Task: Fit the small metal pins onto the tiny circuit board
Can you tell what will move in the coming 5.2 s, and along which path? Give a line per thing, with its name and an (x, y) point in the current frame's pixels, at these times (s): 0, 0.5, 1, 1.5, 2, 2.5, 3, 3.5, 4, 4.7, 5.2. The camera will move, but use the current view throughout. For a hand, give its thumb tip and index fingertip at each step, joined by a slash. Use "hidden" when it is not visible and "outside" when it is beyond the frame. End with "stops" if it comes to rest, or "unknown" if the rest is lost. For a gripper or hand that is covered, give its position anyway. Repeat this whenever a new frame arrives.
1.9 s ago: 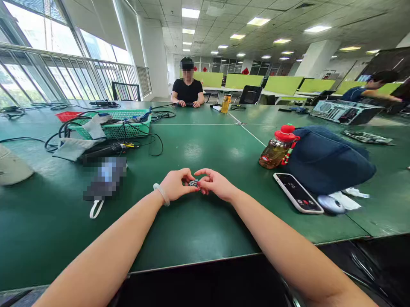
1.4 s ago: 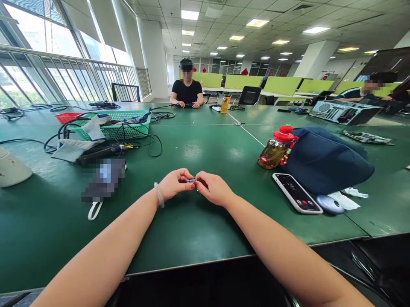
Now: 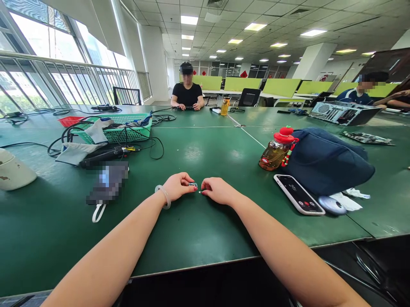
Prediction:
small metal pin: (200, 192) (200, 194) (200, 194) (200, 192) (199, 182) hidden hidden hidden hidden hidden hidden
left hand: (197, 189)/(193, 184) (197, 185)/(191, 181) (197, 187)/(191, 183) (196, 189)/(192, 184) (196, 192)/(190, 185) (198, 194)/(192, 186) (198, 188)/(195, 181) (189, 184)/(191, 178) (143, 179)/(146, 176) (162, 169)/(162, 170) (194, 173)/(196, 173)
right hand: (204, 193)/(203, 192) (204, 193)/(206, 195) (204, 193)/(204, 194) (204, 191)/(203, 193) (204, 181)/(203, 184) (198, 185)/(196, 188) (197, 187)/(198, 186) (192, 193)/(195, 193) (197, 190)/(197, 191) (198, 190)/(197, 192) (199, 192)/(197, 189)

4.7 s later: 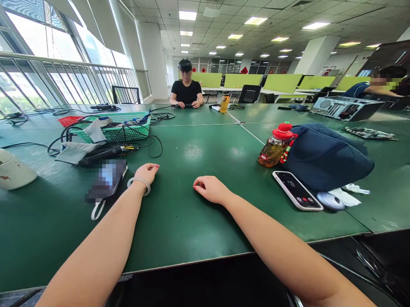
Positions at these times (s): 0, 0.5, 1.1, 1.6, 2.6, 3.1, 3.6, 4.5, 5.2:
tiny circuit board: hidden hidden (191, 183) (187, 179) (194, 179) (195, 180) (193, 181) (184, 177) (188, 183)
left hand: (160, 167)/(160, 168) (191, 170)/(193, 171) (193, 180)/(194, 181) (190, 173)/(193, 177) (196, 185)/(197, 176) (195, 186)/(199, 177) (193, 185)/(199, 175) (189, 181)/(189, 178) (190, 186)/(189, 181)
right hand: (196, 188)/(195, 190) (197, 189)/(195, 186) (197, 197)/(196, 192) (198, 187)/(198, 186) (198, 181)/(199, 180) (199, 182)/(200, 175) (197, 184)/(194, 171) (196, 183)/(195, 185) (198, 184)/(194, 183)

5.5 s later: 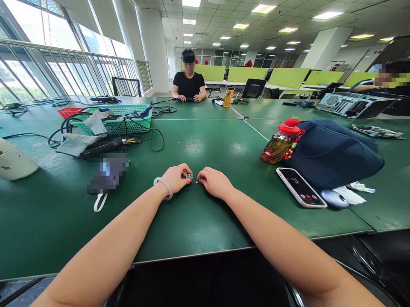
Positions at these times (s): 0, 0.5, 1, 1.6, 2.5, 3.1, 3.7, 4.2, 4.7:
left hand: (191, 180)/(190, 175) (192, 182)/(191, 177) (192, 183)/(191, 177) (196, 185)/(192, 179) (188, 179)/(187, 173) (197, 180)/(191, 174) (197, 181)/(192, 173) (196, 175)/(198, 170) (171, 171)/(175, 165)
right hand: (200, 180)/(199, 181) (200, 181)/(201, 183) (200, 182)/(201, 184) (198, 177)/(197, 179) (190, 190)/(190, 192) (198, 175)/(198, 177) (196, 175)/(198, 175) (192, 177)/(196, 175) (191, 180)/(195, 178)

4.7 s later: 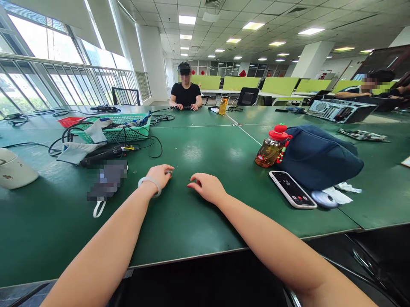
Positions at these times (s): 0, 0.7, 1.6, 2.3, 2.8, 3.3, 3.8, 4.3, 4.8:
right hand: (188, 184)/(192, 183) (194, 180)/(195, 182) (193, 182)/(193, 184) (195, 188)/(194, 182) (201, 186)/(199, 181) (196, 188)/(195, 186) (197, 182)/(198, 181) stops

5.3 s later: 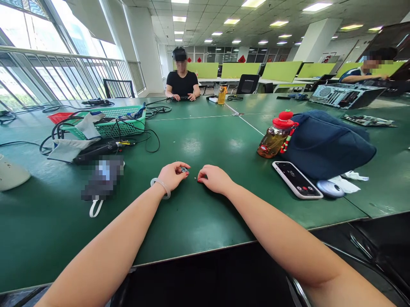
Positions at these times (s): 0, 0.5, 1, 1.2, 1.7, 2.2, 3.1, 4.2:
tiny circuit board: (184, 171) (192, 174) (192, 174) (191, 175) (192, 177) (193, 176) (188, 175) (188, 175)
left hand: (188, 174)/(189, 169) (193, 177)/(196, 172) (193, 177)/(194, 172) (193, 179)/(193, 174) (198, 183)/(194, 177) (197, 183)/(194, 177) (190, 179)/(189, 174) (190, 180)/(188, 175)

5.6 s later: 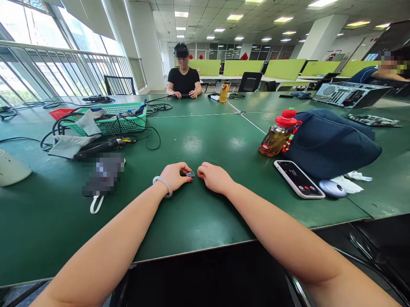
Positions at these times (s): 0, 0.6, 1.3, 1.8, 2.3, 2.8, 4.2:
right hand: (201, 175)/(201, 178) (200, 177)/(201, 179) (198, 175)/(196, 176) (208, 178)/(211, 175) (204, 179)/(206, 179) (197, 173)/(200, 175) (207, 178)/(207, 177)

